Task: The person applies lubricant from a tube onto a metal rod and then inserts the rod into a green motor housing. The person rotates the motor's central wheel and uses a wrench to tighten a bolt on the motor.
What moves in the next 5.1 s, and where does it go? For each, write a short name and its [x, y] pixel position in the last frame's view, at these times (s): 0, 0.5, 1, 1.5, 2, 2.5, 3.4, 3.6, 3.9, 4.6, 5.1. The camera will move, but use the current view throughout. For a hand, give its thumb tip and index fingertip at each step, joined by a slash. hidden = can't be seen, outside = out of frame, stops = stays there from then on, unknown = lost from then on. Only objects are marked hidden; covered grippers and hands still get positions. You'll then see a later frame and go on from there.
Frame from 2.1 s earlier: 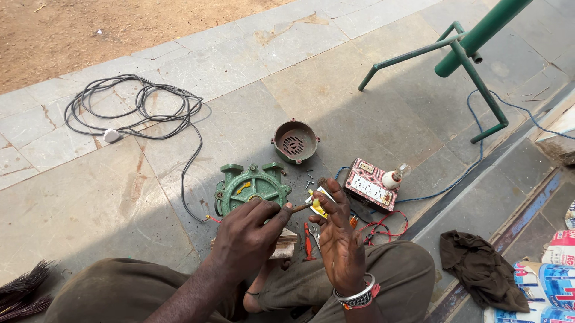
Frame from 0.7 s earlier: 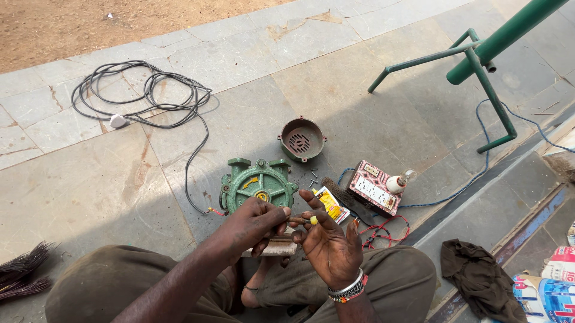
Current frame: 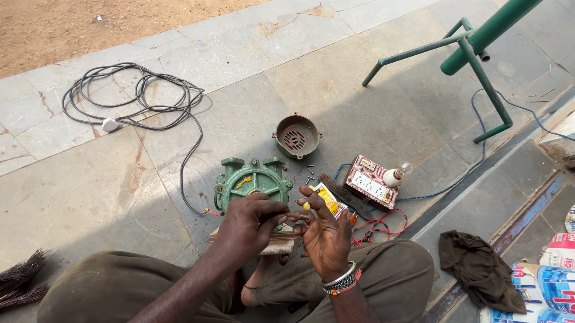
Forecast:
long metal bolt: [296, 215] [288, 216] [280, 210] [222, 175] hidden hidden [221, 197] [220, 193] hidden hidden hidden
left hand: [282, 218]/[286, 208] [278, 219]/[281, 211] [272, 212]/[272, 208] [218, 175]/[220, 177] [216, 187]/[217, 191] [224, 191]/[208, 197] [221, 194]/[228, 184] [221, 194]/[214, 194] [213, 188]/[214, 191] [224, 191]/[231, 175] [222, 181]/[230, 170]
right hand: [353, 211]/[306, 197] [341, 221]/[304, 205] [347, 207]/[307, 211] [340, 198]/[311, 200] [332, 196]/[306, 197] [342, 204]/[318, 203] [351, 208]/[326, 205] [350, 206]/[327, 205] [350, 206]/[328, 205] [346, 205]/[324, 205] [334, 203]/[315, 204]

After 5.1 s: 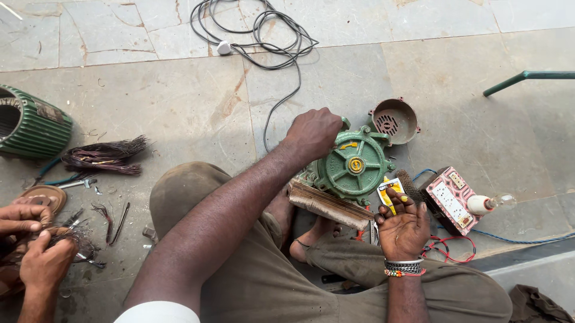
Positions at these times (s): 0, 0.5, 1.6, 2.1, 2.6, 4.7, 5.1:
left hand: [327, 138]/[339, 130] [333, 130]/[337, 130] [319, 136]/[321, 139] [315, 147]/[329, 127] [304, 142]/[316, 131] [322, 142]/[321, 132] [317, 145]/[316, 132]
right hand: [427, 205]/[403, 197] [427, 202]/[402, 193] [431, 206]/[408, 196] [412, 194]/[417, 177] [322, 144]/[323, 108] [306, 130]/[311, 123] [304, 138]/[298, 124]

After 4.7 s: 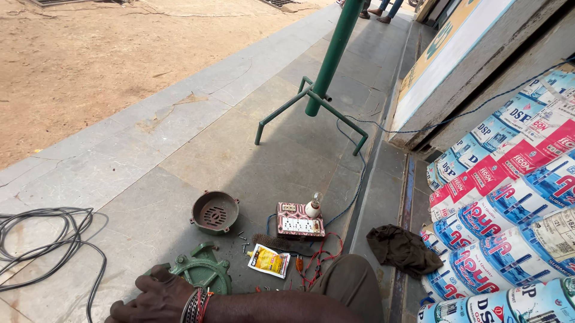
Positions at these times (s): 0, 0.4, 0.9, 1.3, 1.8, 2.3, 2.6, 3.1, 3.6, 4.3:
long metal bolt: hidden hidden hidden [211, 232] [224, 225] [227, 252] [230, 280] [234, 289] [237, 293] [240, 291]
left hand: [162, 298]/[155, 288] [158, 307]/[150, 295] [108, 282]/[85, 267] [138, 300]/[127, 279] [184, 304]/[175, 279] [275, 238]/[271, 230] [222, 299]/[220, 291] [231, 301]/[227, 293] [237, 303]/[233, 295] [237, 311]/[236, 298]
right hand: [133, 309]/[133, 298] [138, 318]/[119, 313] [188, 260]/[190, 223] [218, 245]/[216, 224] [223, 230]/[227, 210] [275, 233]/[278, 203] [259, 308]/[267, 250] [254, 296]/[251, 258] [261, 302]/[259, 262] [264, 293]/[249, 266]

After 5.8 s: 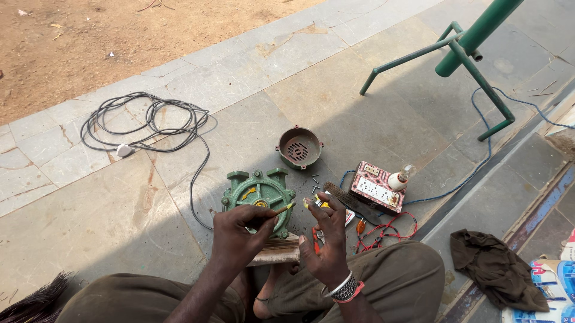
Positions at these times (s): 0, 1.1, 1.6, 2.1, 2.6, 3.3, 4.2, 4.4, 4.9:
long metal bolt: [279, 211] [281, 214] [283, 217] [285, 220] [286, 225] [281, 219] [288, 222] [288, 224] [277, 233]
left hand: [275, 220]/[274, 214] [272, 223]/[273, 217] [274, 223]/[274, 219] [277, 224]/[275, 224] [277, 233]/[278, 227] [270, 216]/[271, 218] [270, 215]/[273, 222] [274, 220]/[277, 223] [268, 235]/[270, 232]
right hand: [304, 239]/[309, 203] [307, 235]/[308, 211] [333, 222]/[308, 204] [333, 220]/[307, 207] [315, 222]/[293, 220] [310, 243]/[295, 218] [333, 222]/[309, 202] [333, 215]/[310, 198] [305, 226]/[297, 234]

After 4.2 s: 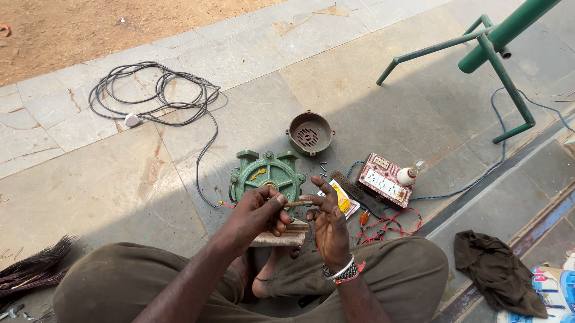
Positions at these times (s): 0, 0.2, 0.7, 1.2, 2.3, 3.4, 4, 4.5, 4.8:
long metal bolt: [296, 205] [296, 207] [284, 215] [281, 212] [243, 194] hidden [244, 203] hidden hidden
left hand: [279, 196]/[281, 204] [282, 202]/[284, 204] [275, 216]/[277, 213] [274, 206]/[273, 207] [220, 193]/[219, 192] unknown
right hand: [342, 209]/[319, 186] [342, 202]/[319, 183] [313, 210]/[304, 218] [282, 233]/[289, 203] [319, 156]/[327, 145] [324, 184]/[326, 165] [328, 234]/[330, 212] stops

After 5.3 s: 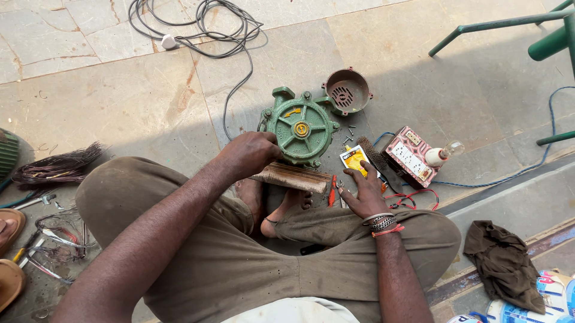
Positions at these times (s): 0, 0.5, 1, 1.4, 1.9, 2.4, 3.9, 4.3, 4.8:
dark cloth rag: [500, 264] [500, 264] [500, 264] [500, 264] [500, 264] [500, 264] [499, 255] [491, 243] [500, 249]
left hand: [277, 158]/[283, 159] [274, 156]/[282, 158] [273, 154]/[279, 158] [274, 155]/[283, 158] [276, 157]/[275, 154] [273, 162]/[274, 151] [270, 159]/[267, 157] [271, 162]/[268, 156] [275, 155]/[271, 150]
right hand: [340, 192]/[347, 170] [340, 192]/[345, 171] [340, 192]/[344, 171] [340, 193]/[344, 171] [340, 194]/[345, 172] [342, 192]/[348, 170] [491, 248]/[501, 255] [477, 232]/[508, 221] [339, 186]/[343, 184]

